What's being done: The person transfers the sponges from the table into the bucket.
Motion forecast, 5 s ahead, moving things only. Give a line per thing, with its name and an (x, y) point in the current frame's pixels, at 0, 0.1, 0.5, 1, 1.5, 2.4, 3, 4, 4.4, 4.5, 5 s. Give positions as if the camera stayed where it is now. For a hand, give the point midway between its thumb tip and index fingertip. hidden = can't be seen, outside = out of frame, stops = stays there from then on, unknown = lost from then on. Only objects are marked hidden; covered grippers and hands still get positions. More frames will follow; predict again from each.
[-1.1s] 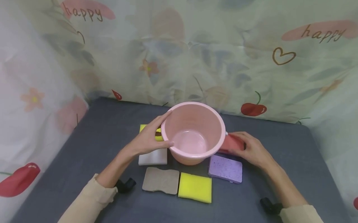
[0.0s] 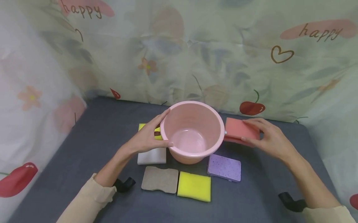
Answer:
coral red sponge: (242, 131) (243, 130) (247, 125) (247, 118) (236, 115) (208, 116) (197, 119) (190, 123) (188, 125) (188, 124) (190, 130)
right hand: (240, 129) (242, 128) (246, 124) (246, 118) (235, 115) (209, 115) (198, 119) (191, 122) stops

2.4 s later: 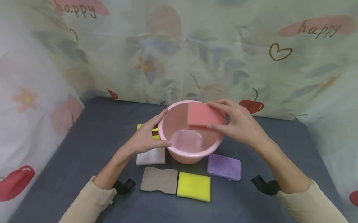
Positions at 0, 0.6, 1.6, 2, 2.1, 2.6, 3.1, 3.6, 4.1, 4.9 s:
coral red sponge: (206, 116) (196, 119) (188, 123) (187, 124) (187, 124) (189, 130) (189, 137) stops
right hand: (207, 115) (196, 119) (189, 122) (188, 122) (188, 123) (189, 123) (189, 119) (195, 121) (210, 123) (225, 135)

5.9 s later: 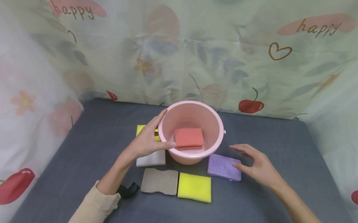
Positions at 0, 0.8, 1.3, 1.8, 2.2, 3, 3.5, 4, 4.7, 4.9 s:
purple sponge: (224, 167) (224, 167) (224, 167) (227, 163) (231, 161) (246, 157) (246, 151) (240, 140) (220, 129) (214, 127)
right hand: (228, 154) (226, 163) (222, 165) (226, 161) (230, 159) (243, 157) (243, 152) (238, 141) (219, 131) (213, 128)

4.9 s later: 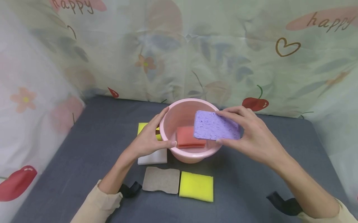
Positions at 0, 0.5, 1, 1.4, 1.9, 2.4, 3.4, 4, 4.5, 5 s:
purple sponge: (217, 126) (202, 124) (193, 126) (189, 130) (188, 134) (191, 142) stops
right hand: (216, 128) (200, 125) (193, 127) (190, 131) (187, 135) (189, 139) (198, 140) (206, 161) (206, 175) (200, 183)

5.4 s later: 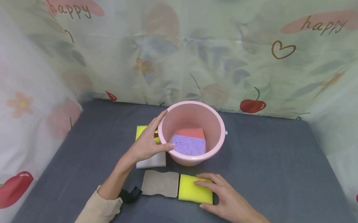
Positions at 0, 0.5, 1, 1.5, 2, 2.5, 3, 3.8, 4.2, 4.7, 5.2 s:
yellow scouring sponge: (196, 189) (195, 190) (197, 190) (203, 190) (208, 179) (207, 147) (203, 127) (194, 120) (193, 121) (192, 131) (192, 131)
right hand: (195, 192) (194, 194) (197, 192) (204, 193) (209, 183) (208, 151) (205, 132) (197, 124) (195, 125) (195, 127) (201, 126)

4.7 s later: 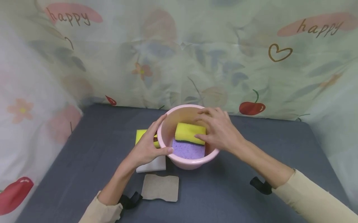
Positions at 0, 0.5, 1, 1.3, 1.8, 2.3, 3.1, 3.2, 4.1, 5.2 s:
yellow scouring sponge: (140, 134) (140, 134) (140, 134) (140, 134) (140, 134) (140, 134) (151, 139) (150, 138) (142, 124) (157, 124)
left hand: (171, 131) (171, 130) (164, 128) (156, 129) (148, 132) (151, 135) (156, 137) (156, 136) (146, 121) (159, 124)
right hand: (194, 130) (200, 128) (210, 128) (215, 129) (218, 131) (218, 134) stops

